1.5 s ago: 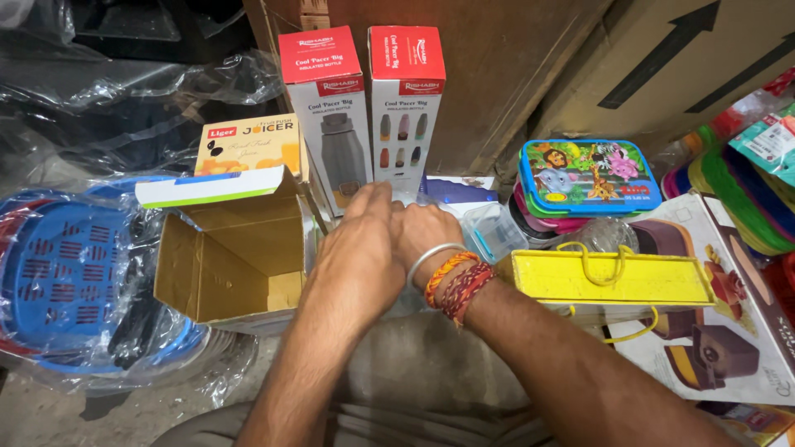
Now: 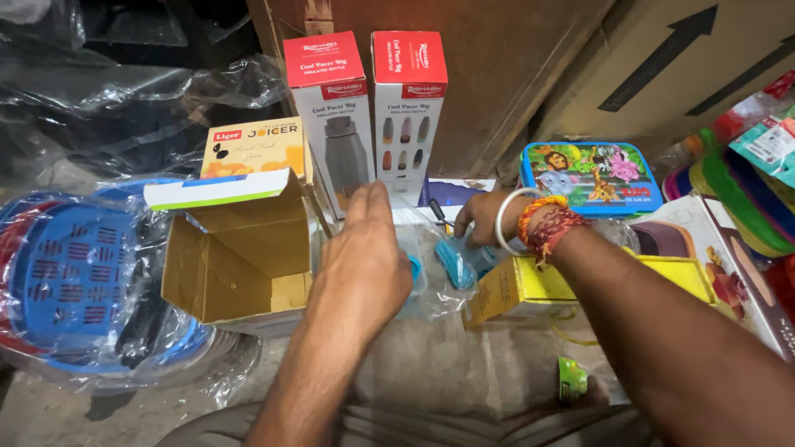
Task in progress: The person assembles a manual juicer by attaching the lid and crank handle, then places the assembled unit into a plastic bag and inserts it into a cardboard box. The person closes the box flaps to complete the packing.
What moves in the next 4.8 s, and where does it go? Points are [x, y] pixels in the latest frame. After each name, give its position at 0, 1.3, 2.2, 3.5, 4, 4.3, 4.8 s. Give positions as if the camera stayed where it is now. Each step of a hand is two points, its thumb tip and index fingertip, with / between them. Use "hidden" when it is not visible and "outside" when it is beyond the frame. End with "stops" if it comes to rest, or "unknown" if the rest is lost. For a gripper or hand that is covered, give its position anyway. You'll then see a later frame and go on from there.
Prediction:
clear plastic juicer body with teal perforated lid: [465, 258] [476, 240] [464, 214] [448, 223] [483, 210] [461, 217] [425, 232]
clear plastic bag holding a teal-based container: [420, 283] hidden [414, 302] [414, 302] [424, 292] [415, 293] [410, 297]
metal crank handle with black knob: [439, 214] hidden hidden [410, 305] [424, 247] [406, 260] [401, 256]
left hand: [385, 252]/[373, 182] [432, 327]/[432, 173] [436, 260]/[392, 160] [411, 189]/[416, 185] [393, 234]/[394, 210] [379, 250]/[385, 216] [376, 263]/[371, 194]
right hand: [478, 243]/[463, 236] [481, 184]/[461, 189] [466, 246]/[456, 133] [495, 265]/[442, 150] [470, 224]/[535, 151] [443, 236]/[522, 185] [404, 243]/[480, 202]

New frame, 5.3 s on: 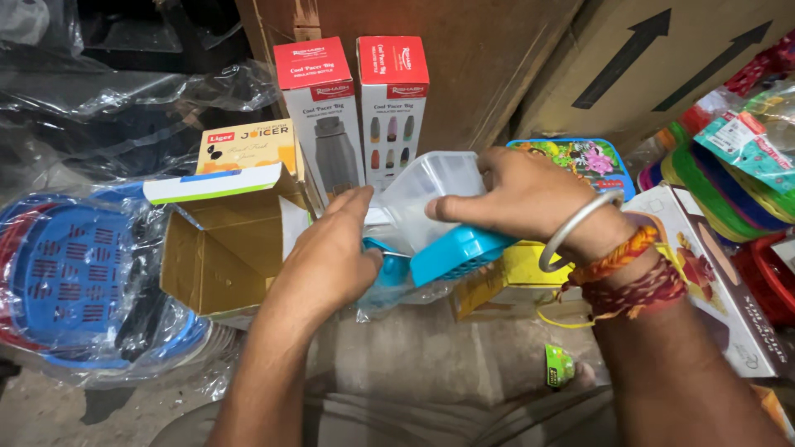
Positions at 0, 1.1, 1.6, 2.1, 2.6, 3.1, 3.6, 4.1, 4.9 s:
clear plastic juicer body with teal perforated lid: [437, 221] [405, 224] [392, 216] [394, 231] [392, 207] [396, 203] [406, 199] [426, 203] [433, 203]
left hand: [366, 253]/[360, 187] [394, 193]/[377, 183] [361, 181]/[381, 186] [377, 194]/[389, 196] [371, 179]/[372, 173] [383, 178]/[359, 176] [379, 181]/[389, 183] [379, 207]/[358, 182] [375, 202]/[366, 199]
right hand: [438, 214]/[477, 184] [430, 202]/[441, 182] [418, 232]/[412, 199] [436, 193]/[433, 199] [449, 248]/[450, 229] [456, 215]/[445, 174] [403, 226]/[440, 138] [435, 218]/[469, 131] [443, 223]/[462, 135]

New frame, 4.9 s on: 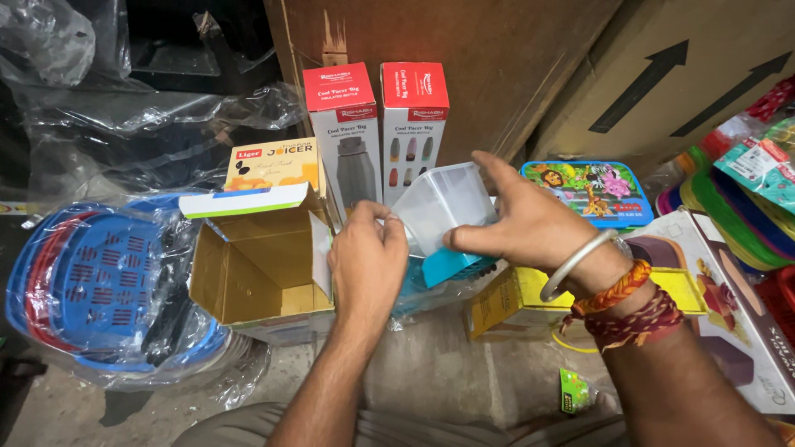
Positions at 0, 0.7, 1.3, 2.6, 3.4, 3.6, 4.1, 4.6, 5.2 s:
clear plastic juicer body with teal perforated lid: [447, 221] [454, 221] [450, 219] [427, 227] [420, 234] [419, 233] [423, 244] [422, 249] [422, 235]
left hand: [391, 218]/[382, 215] [419, 241]/[411, 236] [396, 264]/[395, 240] [406, 250]/[381, 214] [384, 223]/[378, 198] [388, 226]/[387, 201] [378, 227]/[379, 202] [376, 229]/[377, 203] [372, 216]/[365, 195]
right hand: [457, 241]/[478, 155] [467, 211]/[484, 164] [452, 207]/[484, 158] [420, 240]/[461, 177] [413, 255]/[445, 189] [421, 238]/[447, 192] [464, 246]/[452, 236] [457, 262]/[462, 262] [465, 229]/[478, 237]

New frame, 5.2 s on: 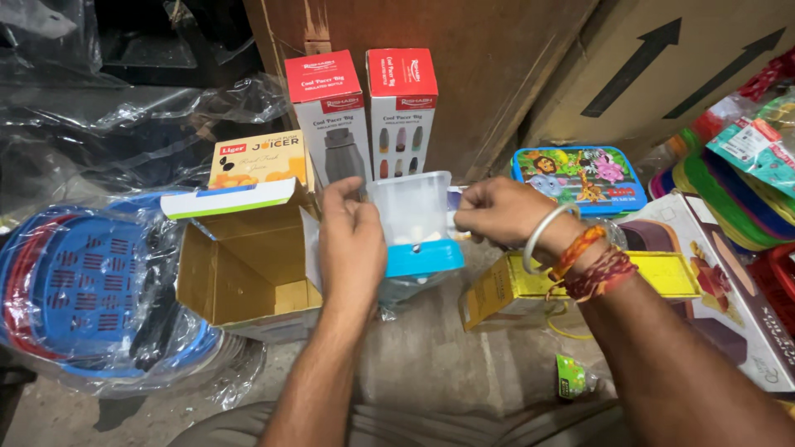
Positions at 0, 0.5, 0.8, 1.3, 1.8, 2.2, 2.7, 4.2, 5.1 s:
clear plastic juicer body with teal perforated lid: [416, 226] [415, 232] [422, 234] [431, 242] [433, 231] [416, 231] [410, 227] [408, 240] [408, 241]
clear plastic bag holding a teal-based container: [405, 286] [404, 293] [410, 291] [420, 293] [422, 283] [415, 287] [409, 283] [413, 287] [416, 286]
left hand: [364, 209]/[357, 188] [383, 217]/[384, 195] [388, 215]/[392, 191] [402, 211]/[404, 179] [404, 219]/[377, 217] [383, 221]/[368, 199] [393, 217]/[365, 201] [379, 233]/[373, 192] [390, 228]/[371, 199]
right hand: [458, 219]/[472, 227] [409, 234]/[432, 168] [413, 240]/[440, 169] [419, 248]/[431, 189] [420, 207]/[467, 194] [407, 228]/[434, 192] [424, 220]/[436, 179] [425, 234]/[418, 215] [422, 230]/[419, 222]

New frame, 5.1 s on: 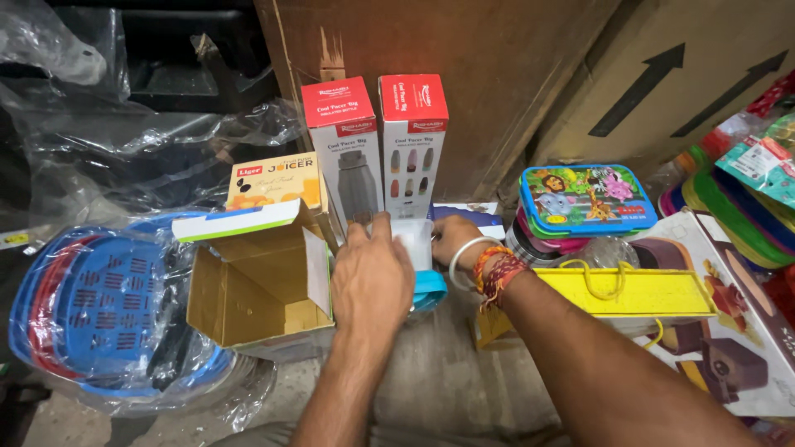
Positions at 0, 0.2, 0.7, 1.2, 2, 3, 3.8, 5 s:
clear plastic juicer body with teal perforated lid: [417, 258] [415, 253] [417, 253] [418, 257] [429, 253] [421, 252] [428, 263] [485, 176]
clear plastic bag holding a teal-based container: [425, 303] [429, 305] [432, 297] [429, 293] [423, 297] [419, 283] [431, 291] [467, 219]
white and green cardboard product box: [261, 279] [261, 279] [261, 279] [261, 279] [261, 279] [261, 279] [261, 279] [314, 245]
left hand: [399, 245]/[380, 216] [432, 259]/[380, 214] [433, 267]/[379, 218] [405, 249]/[375, 210] [380, 236]/[375, 197] [415, 241]/[408, 220] [397, 246]/[409, 236] [388, 245]/[369, 247]
right hand: [430, 246]/[427, 238] [433, 246]/[433, 233] [437, 232]/[434, 230] [441, 234]/[445, 218] [477, 238]/[476, 213] [415, 284]/[437, 237] [425, 274]/[423, 233] [512, 223]/[519, 137]

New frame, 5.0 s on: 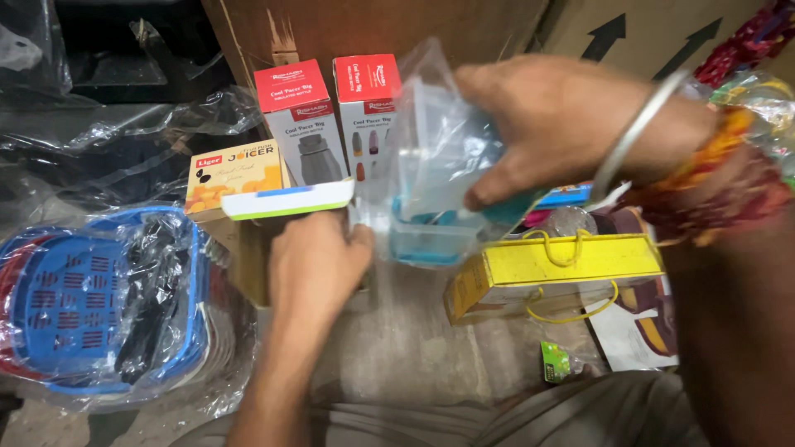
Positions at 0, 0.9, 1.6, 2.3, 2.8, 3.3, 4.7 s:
clear plastic juicer body with teal perforated lid: [450, 155] [516, 85] [455, 117] [384, 232] [357, 247] [367, 250] hidden
clear plastic bag holding a teal-based container: [435, 199] [461, 168] [425, 168] [379, 234] [358, 253] [364, 256] hidden
white and green cardboard product box: [288, 236] [376, 264] [398, 254] [395, 263] [385, 227] [389, 233] [380, 242]
left hand: [362, 231]/[344, 234] [342, 214]/[340, 184] [328, 222]/[343, 186] [340, 210]/[344, 196] [335, 198]/[336, 199] [334, 194]/[333, 189] [375, 234]/[310, 178]
right hand: [478, 200]/[481, 115] [565, 161]/[546, 8] [493, 163]/[467, 53] [417, 248]/[384, 184] [385, 249]/[375, 209] [377, 265]/[367, 228] [397, 256]/[444, 159]

